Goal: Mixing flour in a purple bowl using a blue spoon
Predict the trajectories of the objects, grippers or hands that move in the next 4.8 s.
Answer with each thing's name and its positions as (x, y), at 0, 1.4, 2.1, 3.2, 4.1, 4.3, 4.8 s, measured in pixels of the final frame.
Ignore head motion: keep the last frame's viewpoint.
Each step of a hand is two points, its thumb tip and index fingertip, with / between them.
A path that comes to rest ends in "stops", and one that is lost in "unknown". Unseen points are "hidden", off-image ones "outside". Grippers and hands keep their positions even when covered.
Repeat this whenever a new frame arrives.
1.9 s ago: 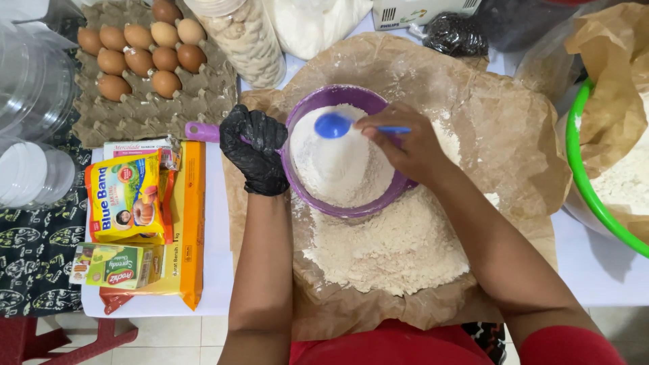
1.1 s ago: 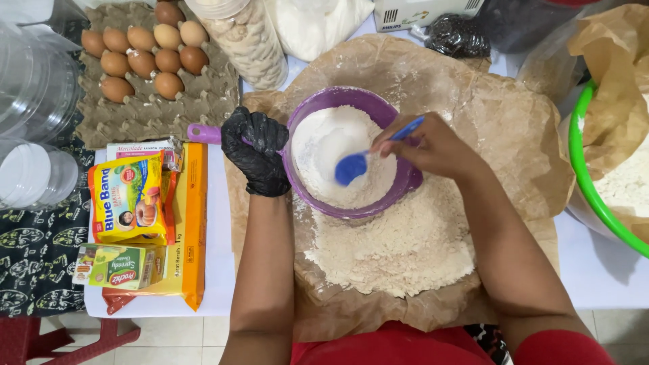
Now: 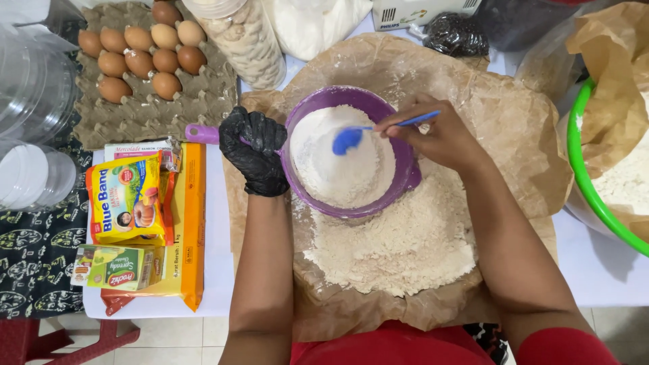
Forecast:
blue plastic measuring spoon: (380, 128) (383, 134) (397, 134) (376, 136) (378, 125) (373, 155) (378, 132)
right hand: (386, 134)/(380, 131) (383, 135)/(377, 135) (388, 130)/(390, 129) (379, 135)/(378, 138) (378, 127)/(372, 128) (371, 150)/(367, 151) (374, 133)/(370, 133)

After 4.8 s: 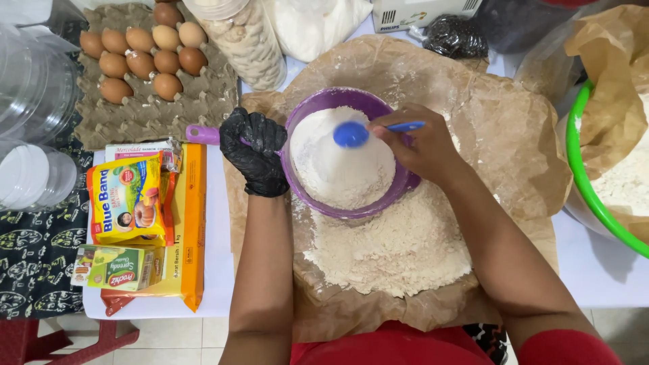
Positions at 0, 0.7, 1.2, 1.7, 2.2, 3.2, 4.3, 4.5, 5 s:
blue plastic measuring spoon: (375, 131) (330, 157) (351, 132) (352, 157) (376, 143) (368, 155) (336, 153) (360, 149) (373, 123)
right hand: (372, 132)/(368, 131) (333, 163)/(323, 158) (353, 140)/(341, 131) (353, 153)/(344, 152) (370, 142)/(366, 142) (365, 150)/(357, 148) (340, 159)/(327, 154) (356, 152)/(347, 147) (370, 130)/(361, 125)

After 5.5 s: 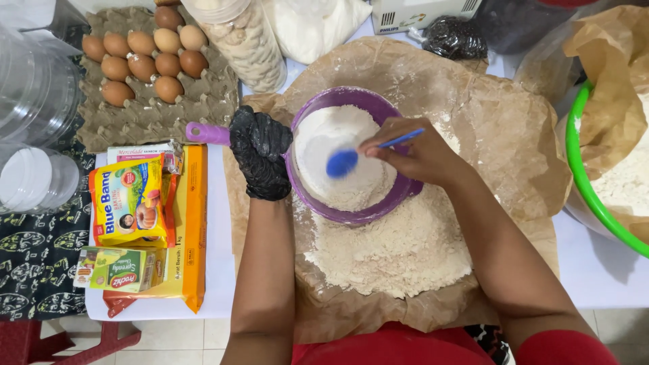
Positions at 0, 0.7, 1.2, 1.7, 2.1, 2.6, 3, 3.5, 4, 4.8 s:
blue plastic measuring spoon: (370, 151) (353, 139) (382, 137) (370, 167) (349, 157) (366, 142) (379, 128) (381, 139) (373, 119) (362, 121)
right hand: (368, 148)/(359, 145) (351, 148)/(339, 142) (377, 148)/(376, 142) (360, 163)/(371, 179) (354, 148)/(341, 157) (367, 146)/(355, 138) (390, 114)/(373, 121) (385, 119)/(379, 131) (380, 114)/(372, 122) (369, 120)/(361, 121)

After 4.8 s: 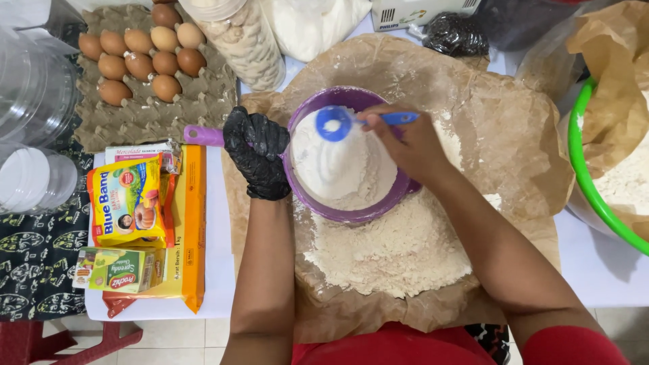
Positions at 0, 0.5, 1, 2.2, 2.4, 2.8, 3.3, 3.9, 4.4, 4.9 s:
blue plastic measuring spoon: (363, 122) (353, 148) (373, 129) (356, 132) (368, 142) (387, 136) (378, 125) (383, 149) (384, 127) (376, 125)
right hand: (370, 121)/(361, 122) (361, 136)/(355, 145) (372, 126)/(368, 136) (363, 135)/(351, 133) (368, 140)/(358, 139) (382, 133)/(380, 142) (377, 126)/(373, 132) (374, 140)/(375, 146) (378, 131)/(375, 130) (373, 127)/(368, 126)

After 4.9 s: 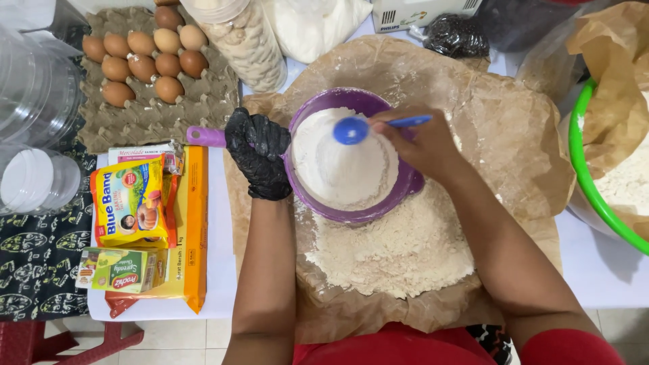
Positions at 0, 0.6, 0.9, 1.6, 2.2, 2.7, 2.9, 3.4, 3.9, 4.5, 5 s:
blue plastic measuring spoon: (377, 126) (357, 162) (372, 125) (376, 136) (364, 140) (388, 175) (379, 185) (339, 176) (350, 128) (362, 153) (383, 127)
right hand: (375, 128)/(369, 127) (359, 161)/(352, 157) (372, 129)/(363, 126) (369, 139)/(363, 135) (366, 150)/(359, 144) (393, 188)/(383, 181) (373, 195)/(378, 192) (338, 165)/(337, 189) (364, 107)/(344, 122) (360, 162)/(349, 149) (389, 124)/(375, 127)

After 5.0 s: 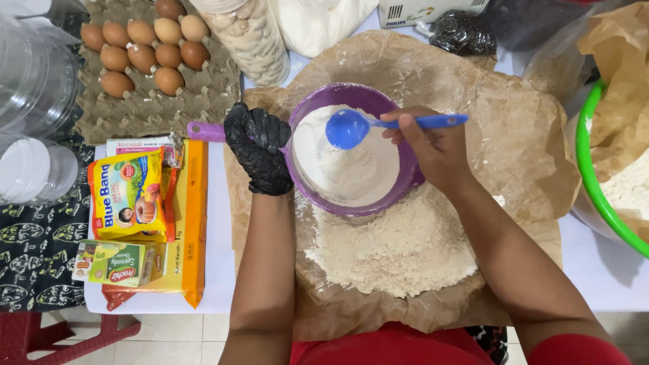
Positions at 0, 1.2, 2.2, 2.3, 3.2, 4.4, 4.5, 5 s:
blue plastic measuring spoon: (387, 125) (378, 119) (365, 156) (383, 144) (389, 125) (386, 134) (388, 131) (368, 130)
right hand: (394, 121)/(379, 124) (382, 115)/(374, 120) (366, 142)/(361, 153) (380, 128)/(375, 140) (386, 123)/(382, 129) (383, 143)/(369, 142) (386, 140)/(376, 139) (360, 143)/(351, 126)

